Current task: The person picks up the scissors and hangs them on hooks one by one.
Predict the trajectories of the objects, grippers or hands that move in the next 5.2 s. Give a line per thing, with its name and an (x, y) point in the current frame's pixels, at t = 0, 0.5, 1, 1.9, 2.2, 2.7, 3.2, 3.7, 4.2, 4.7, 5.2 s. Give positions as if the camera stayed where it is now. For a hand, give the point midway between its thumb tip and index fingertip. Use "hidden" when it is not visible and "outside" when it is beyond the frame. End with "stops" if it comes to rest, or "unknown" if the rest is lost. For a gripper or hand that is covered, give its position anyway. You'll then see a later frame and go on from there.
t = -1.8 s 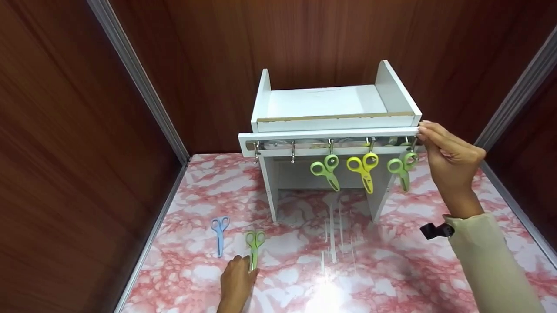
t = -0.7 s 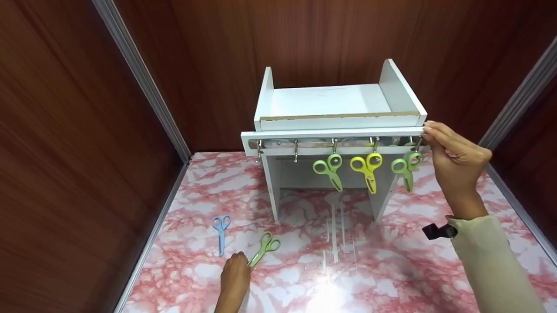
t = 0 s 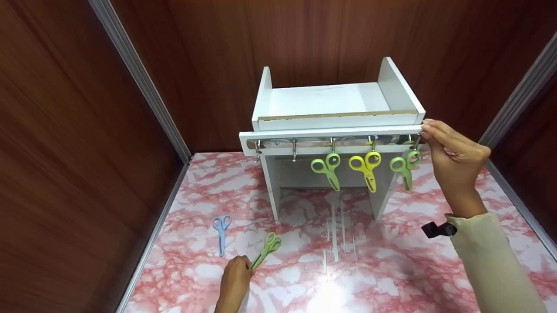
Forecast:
light green scissors: (267, 249) (268, 252) (271, 255) (271, 242) (270, 240) (271, 235) (271, 229) (271, 224) (274, 222) (275, 216) (277, 212)
left hand: (256, 268) (257, 268) (261, 267) (260, 257) (262, 255) (264, 251) (265, 246) (265, 242) (270, 240) (274, 236) (277, 232)

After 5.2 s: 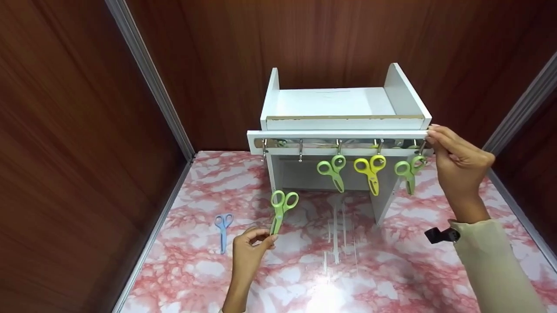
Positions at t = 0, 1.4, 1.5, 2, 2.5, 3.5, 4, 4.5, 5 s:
light green scissors: (280, 211) (281, 199) (281, 198) (281, 194) (283, 189) (286, 182) (289, 180) stops
left hand: (280, 231) (282, 224) (282, 224) (283, 220) (285, 215) (288, 208) (290, 206) (291, 203) (291, 200)

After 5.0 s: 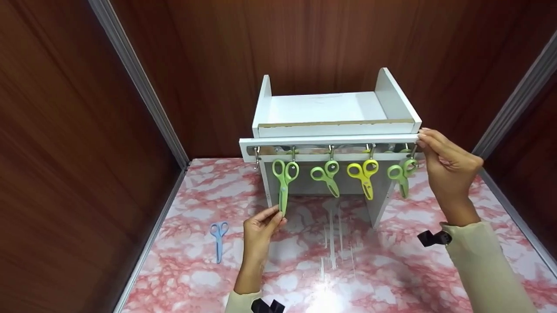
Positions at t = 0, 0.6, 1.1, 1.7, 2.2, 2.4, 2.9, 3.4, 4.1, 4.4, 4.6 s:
left hand: (285, 207) (287, 209) (286, 213) (281, 224) (279, 230) (277, 233) (274, 237) (263, 237) (250, 241) (244, 243) (243, 243)

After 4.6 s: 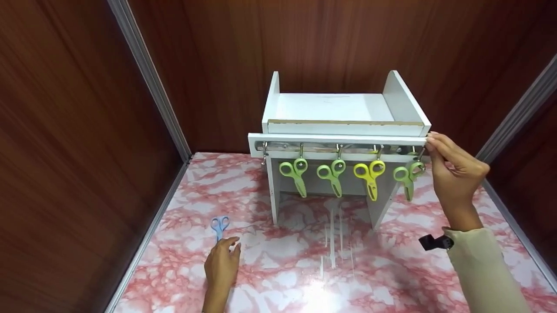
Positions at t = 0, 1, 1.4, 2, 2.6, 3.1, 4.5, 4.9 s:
left hand: (244, 238) (239, 238) (234, 236) (230, 238) (228, 242) (227, 243) (221, 237) (221, 240)

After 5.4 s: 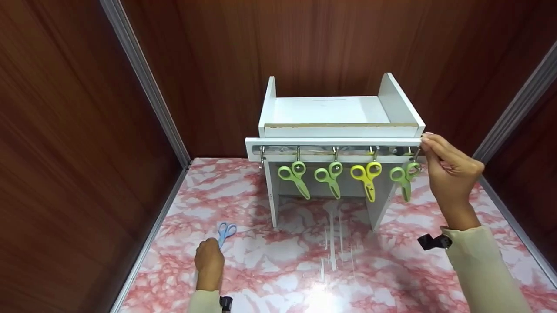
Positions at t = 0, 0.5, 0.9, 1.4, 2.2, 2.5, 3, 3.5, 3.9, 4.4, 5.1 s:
light blue scissors: (223, 237) (220, 235) (217, 231) (222, 231) (227, 226) (227, 224) (226, 221) (228, 221) (229, 218) (230, 218) (234, 216)
left hand: (218, 247) (218, 246) (217, 247) (219, 247) (228, 241) (230, 238) (232, 235) (233, 234) (235, 232) (238, 232) (242, 232)

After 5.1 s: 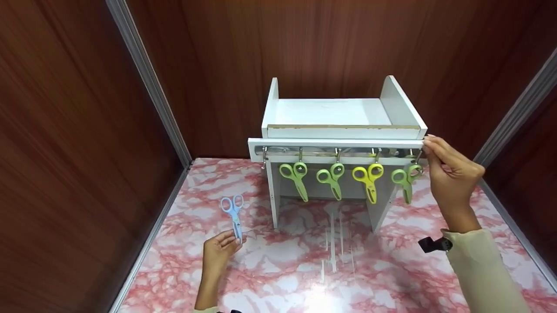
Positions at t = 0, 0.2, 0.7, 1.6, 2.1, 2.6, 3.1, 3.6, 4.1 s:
light blue scissors: (235, 217) (235, 216) (238, 213) (237, 207) (237, 202) (238, 200) (240, 196) (243, 193) (245, 191)
left hand: (243, 232) (243, 231) (245, 229) (244, 224) (245, 221) (247, 219) (249, 215) (253, 213) (254, 211)

